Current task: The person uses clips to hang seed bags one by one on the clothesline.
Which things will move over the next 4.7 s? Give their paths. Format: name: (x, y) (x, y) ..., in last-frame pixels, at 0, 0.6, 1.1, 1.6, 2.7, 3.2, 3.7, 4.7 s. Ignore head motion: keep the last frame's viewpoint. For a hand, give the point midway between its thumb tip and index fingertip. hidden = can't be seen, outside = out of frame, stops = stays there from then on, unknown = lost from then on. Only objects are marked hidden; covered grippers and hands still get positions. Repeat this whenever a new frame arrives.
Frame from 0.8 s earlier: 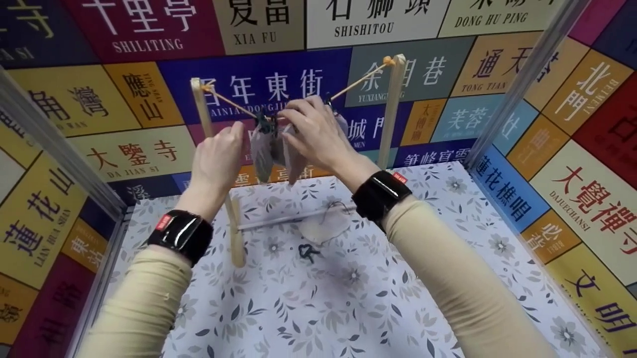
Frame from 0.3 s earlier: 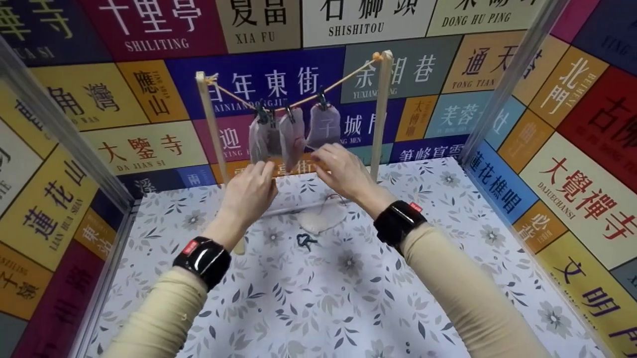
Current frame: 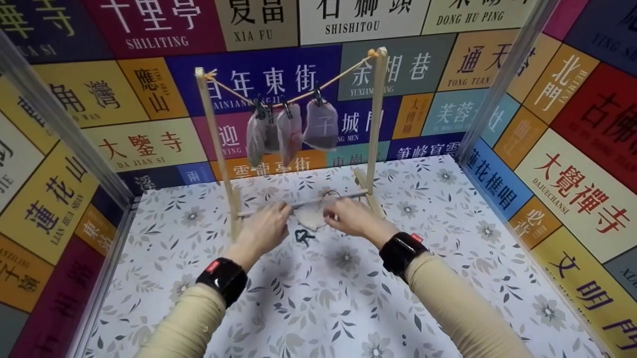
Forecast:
dark green clip: (304, 237) (303, 236) (301, 245) (306, 263) (310, 277) (312, 270) (318, 252) (342, 175)
white mesh seed bag with red drawstring: (312, 216) (312, 216) (312, 216) (312, 216) (312, 216) (312, 216) (312, 216) (326, 232)
left hand: (294, 214) (309, 245) (306, 247) (305, 259) (313, 275) (317, 268) (324, 248) (329, 229)
right hand: (332, 214) (336, 259) (338, 265) (333, 265) (324, 269) (324, 265) (334, 247) (357, 171)

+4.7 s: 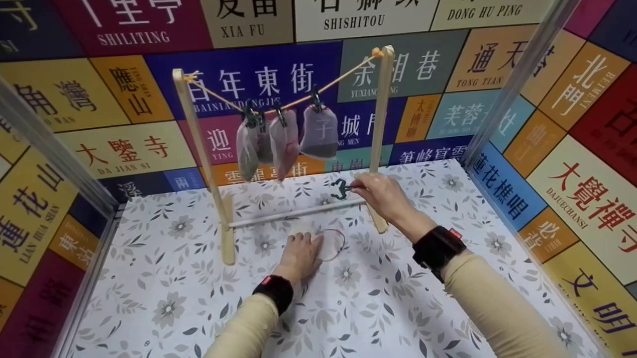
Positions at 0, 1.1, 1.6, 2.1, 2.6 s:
dark green clip: (341, 188) (361, 91) (352, 74) stops
white mesh seed bag with red drawstring: (323, 245) (337, 163) (335, 120) (338, 118) (339, 106)
left hand: (327, 242) (343, 143) (340, 89) (345, 82) (342, 76)
right hand: (358, 184) (384, 84) (373, 61) (373, 62) (368, 63)

